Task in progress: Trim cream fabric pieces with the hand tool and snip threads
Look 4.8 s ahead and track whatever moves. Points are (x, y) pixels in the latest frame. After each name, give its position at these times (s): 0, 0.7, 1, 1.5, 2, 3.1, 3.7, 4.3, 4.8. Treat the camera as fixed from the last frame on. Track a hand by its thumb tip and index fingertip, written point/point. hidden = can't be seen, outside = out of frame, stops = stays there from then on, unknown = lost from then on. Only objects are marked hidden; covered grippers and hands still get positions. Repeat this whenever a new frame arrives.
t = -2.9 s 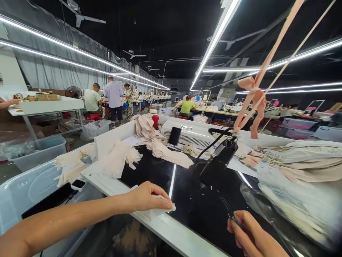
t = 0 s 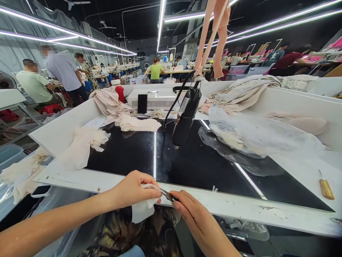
cream fabric piece: (144, 206) (148, 202) (151, 203) (164, 217) (163, 219) (124, 141) (134, 116) (135, 120) (138, 120)
teal thread snips: (170, 197) (167, 194) (167, 196) (184, 210) (222, 194) hidden hidden hidden hidden
left hand: (161, 194)/(160, 199) (161, 198)/(164, 201) (164, 200)/(164, 207) (179, 215)/(179, 222) (171, 224)/(172, 230) (135, 138)/(134, 141) (127, 115)/(128, 117) (122, 123)/(129, 122) (101, 134)/(95, 137)
right hand: (173, 198)/(163, 196) (169, 197)/(159, 194) (171, 199)/(162, 200) (186, 217)/(173, 211) (222, 203)/(213, 190) unknown

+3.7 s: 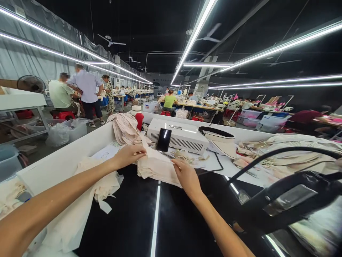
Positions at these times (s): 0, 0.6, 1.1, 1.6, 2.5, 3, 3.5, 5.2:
cream fabric piece: (159, 163) (158, 166) (163, 170) stops
cream fabric piece: (80, 196) (80, 196) (80, 196) (82, 197) (129, 253) (108, 221) (96, 220) outside
left hand: (145, 154)/(146, 155) (136, 161)/(144, 160) (106, 168)/(98, 171) (106, 166)/(104, 173) (148, 230)/(138, 241) (124, 199)/(114, 210) (111, 203)/(99, 212) outside
right hand: (171, 162)/(170, 160) (182, 176)/(171, 170) (174, 214)/(163, 210) (156, 234)/(147, 224) (149, 229)/(144, 237) (143, 233)/(139, 247) outside outside

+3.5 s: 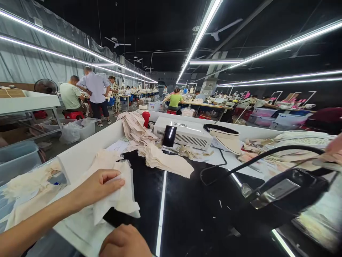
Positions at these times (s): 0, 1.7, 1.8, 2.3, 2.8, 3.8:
cream fabric piece: (118, 193) (156, 238) (157, 238) (151, 241) stops
black corded hand tool: (281, 198) (281, 198) (271, 194) (228, 175) (219, 171) (215, 170)
left hand: (128, 182)/(118, 190) (173, 235)/(180, 243) (176, 236)/(183, 242) (179, 237)/(180, 240) (183, 236)/(185, 232) (178, 235)/(183, 231)
right hand: outside outside/(260, 240) unknown

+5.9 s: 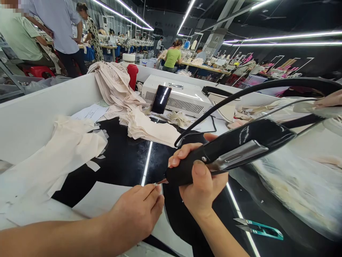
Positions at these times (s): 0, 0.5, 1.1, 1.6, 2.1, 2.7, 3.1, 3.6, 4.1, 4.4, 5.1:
cream fabric piece: (130, 208) (123, 192) (118, 190) (117, 191) (116, 191) (115, 191) (114, 192) (115, 193) (115, 192) (116, 191) (119, 189)
black corded hand tool: (230, 153) (296, 174) outside (329, 219) (331, 218) (329, 217) (326, 214) (322, 212) (326, 216) (324, 215) (321, 208)
left hand: (159, 203)/(163, 195) (146, 177)/(151, 172) (168, 209)/(169, 210) (168, 209)/(171, 206) (166, 210)/(171, 205) (165, 211)/(168, 204) (162, 212)/(166, 206) (164, 214)/(168, 208) (162, 213)/(167, 207) (165, 212)/(169, 205) (162, 209)/(164, 209)
right hand: (193, 157)/(205, 137) (246, 175)/(251, 150) (279, 250)/(267, 188) (263, 218)/(267, 179) (261, 215)/(269, 178) (255, 216)/(265, 178) (256, 210)/(267, 176) (252, 210)/(260, 175) (252, 207)/(266, 176) (245, 204)/(260, 175) (257, 205)/(268, 172)

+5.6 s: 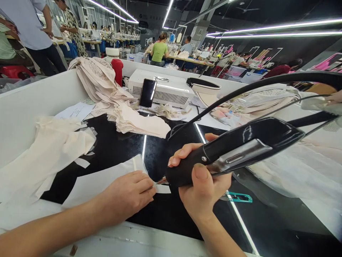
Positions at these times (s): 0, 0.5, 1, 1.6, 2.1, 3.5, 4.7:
cream fabric piece: (112, 181) (111, 182) (112, 182) (112, 182) (113, 182) (123, 195) (122, 198)
black corded hand tool: (234, 152) (251, 157) (255, 163) (249, 164) (270, 169) (218, 151) (210, 163)
left hand: (153, 194)/(155, 193) (153, 193)/(155, 194) (152, 194)/(154, 195) (151, 195)/(153, 196) (152, 194)/(154, 196) (139, 196)/(150, 183) (137, 200)/(152, 185)
right hand: (193, 159)/(208, 138) (206, 160)/(223, 141) (210, 172)/(221, 144) (206, 171)/(217, 145) (216, 172)/(229, 148) (184, 156)/(194, 152) (177, 173)/(182, 155)

